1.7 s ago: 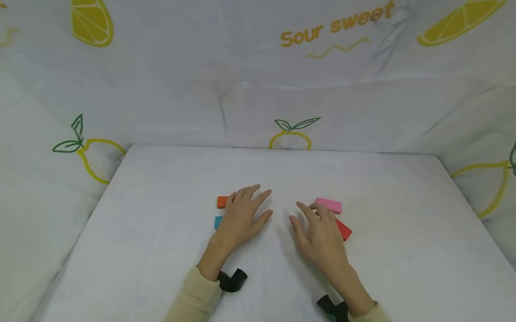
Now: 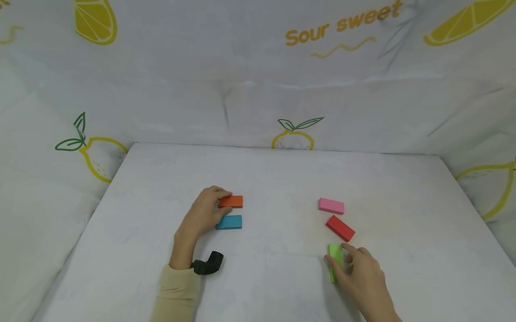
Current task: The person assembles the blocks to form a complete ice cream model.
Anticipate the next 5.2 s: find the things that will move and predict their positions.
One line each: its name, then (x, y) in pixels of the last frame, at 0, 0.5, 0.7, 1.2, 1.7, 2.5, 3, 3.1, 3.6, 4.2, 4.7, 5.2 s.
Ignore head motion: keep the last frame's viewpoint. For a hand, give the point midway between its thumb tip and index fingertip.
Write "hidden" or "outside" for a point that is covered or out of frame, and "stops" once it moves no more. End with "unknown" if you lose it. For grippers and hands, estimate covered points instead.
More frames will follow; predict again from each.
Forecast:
orange block: (231, 202) (232, 201) (236, 200) (254, 204) (274, 214) (282, 224) (283, 226) (282, 227) (282, 232) stops
long lime green block: (335, 262) (333, 262) (328, 260) (302, 253) (287, 254) (283, 257) stops
left hand: (237, 203) (238, 203) (241, 203) (258, 207) (280, 217) (288, 226) (286, 225) (285, 227) (284, 232) (285, 230) (267, 214) (239, 212)
right hand: (341, 255) (339, 258) (333, 255) (305, 250) (290, 248) (286, 251) (286, 252) (286, 252) (285, 254) (286, 251) (288, 250) (293, 247)

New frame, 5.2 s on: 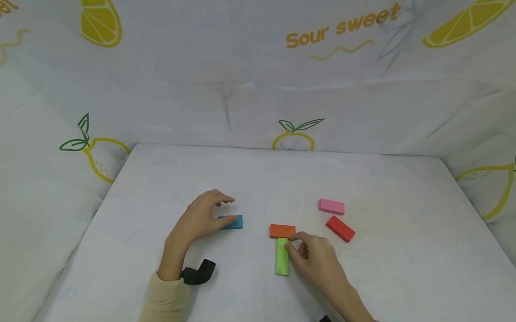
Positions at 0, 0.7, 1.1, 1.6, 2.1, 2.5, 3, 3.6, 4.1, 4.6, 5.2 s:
blue block: (231, 222) (231, 222) (230, 222) (231, 220) (244, 212) (254, 212) (262, 215) (264, 218) (265, 219) (265, 219) (270, 219)
left hand: (240, 212) (232, 223) (232, 225) (233, 224) (246, 217) (257, 215) (266, 217) (268, 220) (269, 222) (260, 221) (267, 221)
right hand: (293, 247) (299, 238) stops

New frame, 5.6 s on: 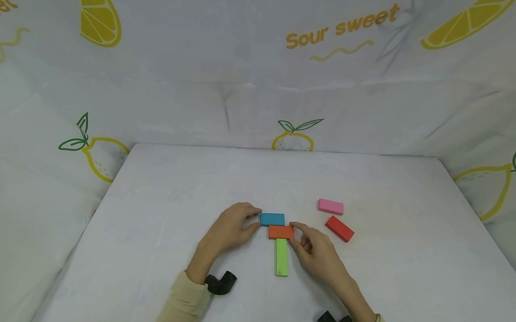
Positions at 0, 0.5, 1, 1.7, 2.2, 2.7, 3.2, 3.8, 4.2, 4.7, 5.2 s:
right hand: (295, 236) (297, 237) (296, 237) (297, 237) (297, 237) (297, 237) (303, 238) (329, 222) (335, 223) stops

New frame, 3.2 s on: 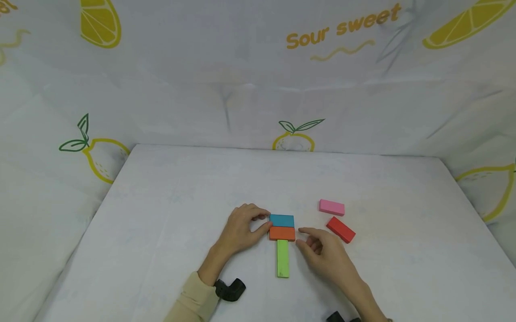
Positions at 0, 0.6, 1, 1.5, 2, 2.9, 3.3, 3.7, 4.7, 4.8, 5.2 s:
red block: (341, 230) (341, 230) (341, 230) (341, 228) (338, 225) (309, 210) (303, 210) (300, 211) (300, 211) (300, 211) (293, 210)
right hand: (304, 239) (330, 223) (336, 224) (341, 227) (339, 224) (311, 211) (304, 212) (302, 213) (308, 211) (308, 211) (302, 212)

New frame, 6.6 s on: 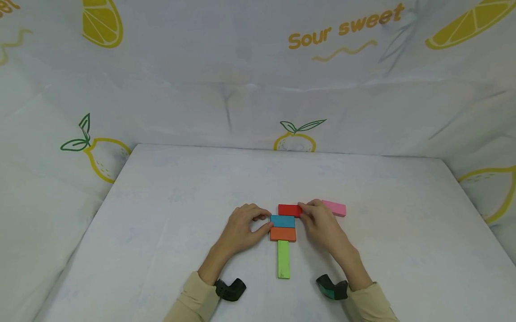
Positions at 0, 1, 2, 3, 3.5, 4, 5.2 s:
pink block: (334, 208) (334, 208) (334, 208) (334, 208) (334, 208) (331, 208) (321, 202)
right hand: (307, 212) (299, 212) (299, 212) (311, 211) (326, 207) (335, 209) (325, 203)

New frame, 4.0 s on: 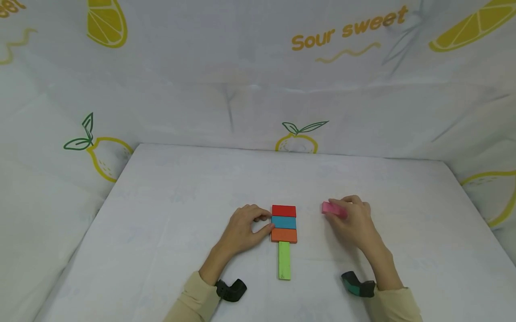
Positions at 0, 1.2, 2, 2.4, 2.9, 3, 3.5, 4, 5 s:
pink block: (333, 209) (323, 203) (304, 202) (302, 202) (303, 202) (302, 202) (295, 201) (289, 200) (283, 200)
right hand: (336, 210) (326, 205) (307, 203) (307, 202) (315, 202) (314, 203) (307, 203) (301, 202) (296, 202)

